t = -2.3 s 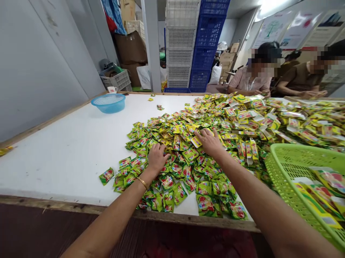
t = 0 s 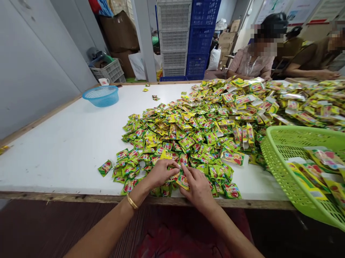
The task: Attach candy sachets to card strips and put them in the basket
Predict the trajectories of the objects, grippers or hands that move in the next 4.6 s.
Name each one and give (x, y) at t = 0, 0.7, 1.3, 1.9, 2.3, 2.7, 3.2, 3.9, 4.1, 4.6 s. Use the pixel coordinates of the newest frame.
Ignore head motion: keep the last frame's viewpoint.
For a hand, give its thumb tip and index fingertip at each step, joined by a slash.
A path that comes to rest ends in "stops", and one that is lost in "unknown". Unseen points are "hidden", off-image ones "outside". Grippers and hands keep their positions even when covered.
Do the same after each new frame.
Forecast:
yellow-green candy card pack: (183, 181) (184, 180) (183, 181) (220, 161) (254, 160) (306, 158) stops
yellow-green candy card pack: hidden hidden hidden hidden hidden (203, 131) (184, 126) (182, 169) (180, 172) (179, 176)
yellow candy sachet: (167, 156) (167, 156) (167, 156) (167, 156) (170, 160) (173, 159) (170, 169) (170, 164) (169, 157) (173, 166)
left hand: (178, 170)/(180, 171) (180, 174)/(179, 170) (177, 173)/(172, 179) (176, 159)/(178, 155) (167, 157)/(167, 157) (172, 158)/(173, 157) (168, 167)/(167, 167) (169, 160)/(166, 157) (168, 157)/(165, 154) (171, 168)/(175, 161)
right hand: (182, 183)/(180, 164) (182, 183)/(183, 163) (181, 183)/(183, 164) (218, 165)/(231, 147) unknown

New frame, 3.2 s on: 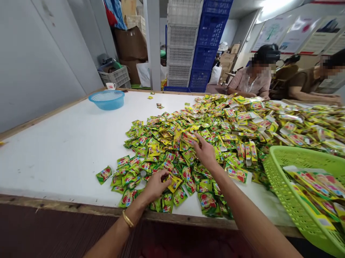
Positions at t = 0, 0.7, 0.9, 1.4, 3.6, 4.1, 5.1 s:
yellow-green candy card pack: (190, 139) (186, 184) (184, 187) (183, 192) (306, 180) hidden hidden
yellow candy sachet: (174, 183) (174, 177) (174, 170) (177, 180) hidden hidden hidden
yellow candy sachet: hidden hidden hidden hidden (153, 152) (172, 169) (169, 169)
left hand: (171, 180)/(170, 180) (173, 173)/(169, 169) (172, 169)/(169, 165) (174, 181)/(178, 174) (156, 154)/(153, 150) (170, 166)/(167, 166) (169, 166)/(163, 168)
right hand: (194, 143)/(194, 137) (184, 192)/(186, 174) (184, 191)/(182, 172) (181, 193)/(182, 174) (246, 187)/(252, 170) (208, 176)/(203, 167) (206, 201)/(213, 181)

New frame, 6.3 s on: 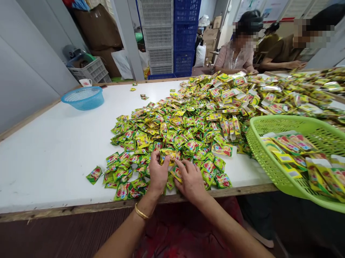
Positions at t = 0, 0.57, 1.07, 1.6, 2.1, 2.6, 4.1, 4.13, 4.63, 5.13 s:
yellow-green candy card pack: (177, 173) (177, 174) (178, 174) (178, 174) (177, 178) (268, 147) hidden hidden hidden hidden
yellow-green candy card pack: (223, 150) (223, 150) (223, 150) (223, 150) (223, 150) (223, 150) (223, 150) (223, 150) (229, 149) (219, 159)
green candy sachet: hidden hidden hidden hidden hidden hidden (152, 147) (155, 150) (170, 172) (160, 161)
left hand: (168, 156)/(163, 155) (172, 164)/(174, 158) (174, 163)/(175, 157) (173, 166)/(180, 164) (169, 170)/(180, 166) (165, 161)/(165, 157) (150, 144)/(146, 147) (153, 146)/(148, 148) (169, 167)/(169, 169) (157, 159)/(155, 160)
right hand: (177, 177)/(175, 160) (178, 177)/(176, 158) (178, 177)/(178, 158) (178, 176)/(179, 158) (181, 174)/(182, 155) (241, 157)/(242, 139) (189, 181)/(187, 167) (189, 179)/(187, 166) (230, 145)/(228, 140) (216, 147)/(222, 138)

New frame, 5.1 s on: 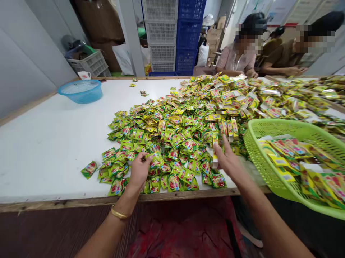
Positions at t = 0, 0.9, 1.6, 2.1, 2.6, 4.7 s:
yellow-green candy card pack: (215, 158) (176, 169) (175, 174) (175, 178) (175, 176) (293, 173)
green candy sachet: (155, 159) (160, 162) (166, 165) (168, 173) (167, 170) hidden
left hand: (153, 157)/(151, 158) (156, 158)/(154, 159) (163, 161)/(166, 158) (170, 164)/(174, 169) (169, 168)/(170, 162) (150, 125)/(145, 123)
right hand: (212, 146)/(219, 138) (182, 173)/(177, 161) (173, 175)/(173, 159) (172, 179)/(171, 160) (170, 178)/(173, 158) (211, 146)/(213, 138)

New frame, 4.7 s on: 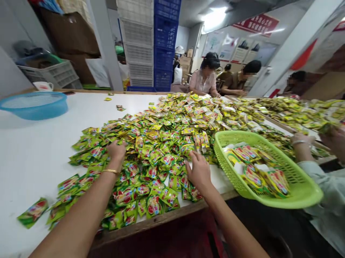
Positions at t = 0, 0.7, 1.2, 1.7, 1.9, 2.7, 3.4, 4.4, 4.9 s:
yellow-green candy card pack: hidden (194, 153) (164, 181) (158, 180) (154, 186) (153, 192) (152, 196) (149, 194) (150, 193)
green candy sachet: hidden (117, 175) (116, 181) (117, 193) (134, 180) (141, 179) (141, 188) (140, 184) hidden
left hand: (126, 142)/(121, 141) (116, 172)/(117, 168) (123, 180)/(122, 168) (122, 190)/(121, 180) (136, 177)/(133, 170) (143, 177)/(144, 170) (145, 182)/(149, 180) (144, 182)/(147, 178) unknown
right hand: (187, 160)/(189, 152) (193, 153)/(193, 144) (171, 181)/(171, 174) (161, 189)/(161, 175) (157, 194)/(152, 175) (150, 196)/(152, 174) (150, 198)/(150, 177) (140, 208)/(147, 177) (141, 204)/(148, 176)

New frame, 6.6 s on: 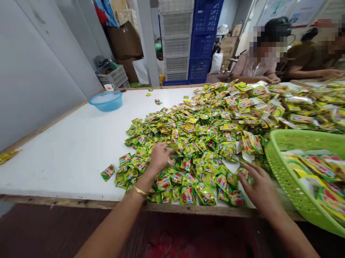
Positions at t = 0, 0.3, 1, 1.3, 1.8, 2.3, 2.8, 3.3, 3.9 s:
yellow-green candy card pack: (248, 143) (247, 144) (208, 163) (203, 175) (186, 180) (185, 181) (186, 183) (185, 181) (192, 184)
green candy sachet: (171, 149) (159, 150) (171, 161) (170, 167) (173, 165) (175, 172) (177, 178) hidden hidden
yellow-green candy card pack: (255, 143) (253, 143) (243, 179) stops
left hand: (168, 150)/(168, 154) (159, 149)/(157, 151) (173, 161)/(167, 163) (174, 165)/(168, 164) (175, 165)/(173, 157) (176, 172)/(179, 172) (178, 173)/(181, 177) (179, 175)/(179, 171) (186, 180)/(186, 177)
right hand: (236, 172)/(237, 162) (241, 153)/(247, 145) (198, 178)/(201, 162) (216, 174)/(198, 164) (189, 187)/(187, 168) (185, 185)/(181, 166) (184, 186)/(182, 168) (183, 186)/(183, 168) (184, 186)/(186, 167)

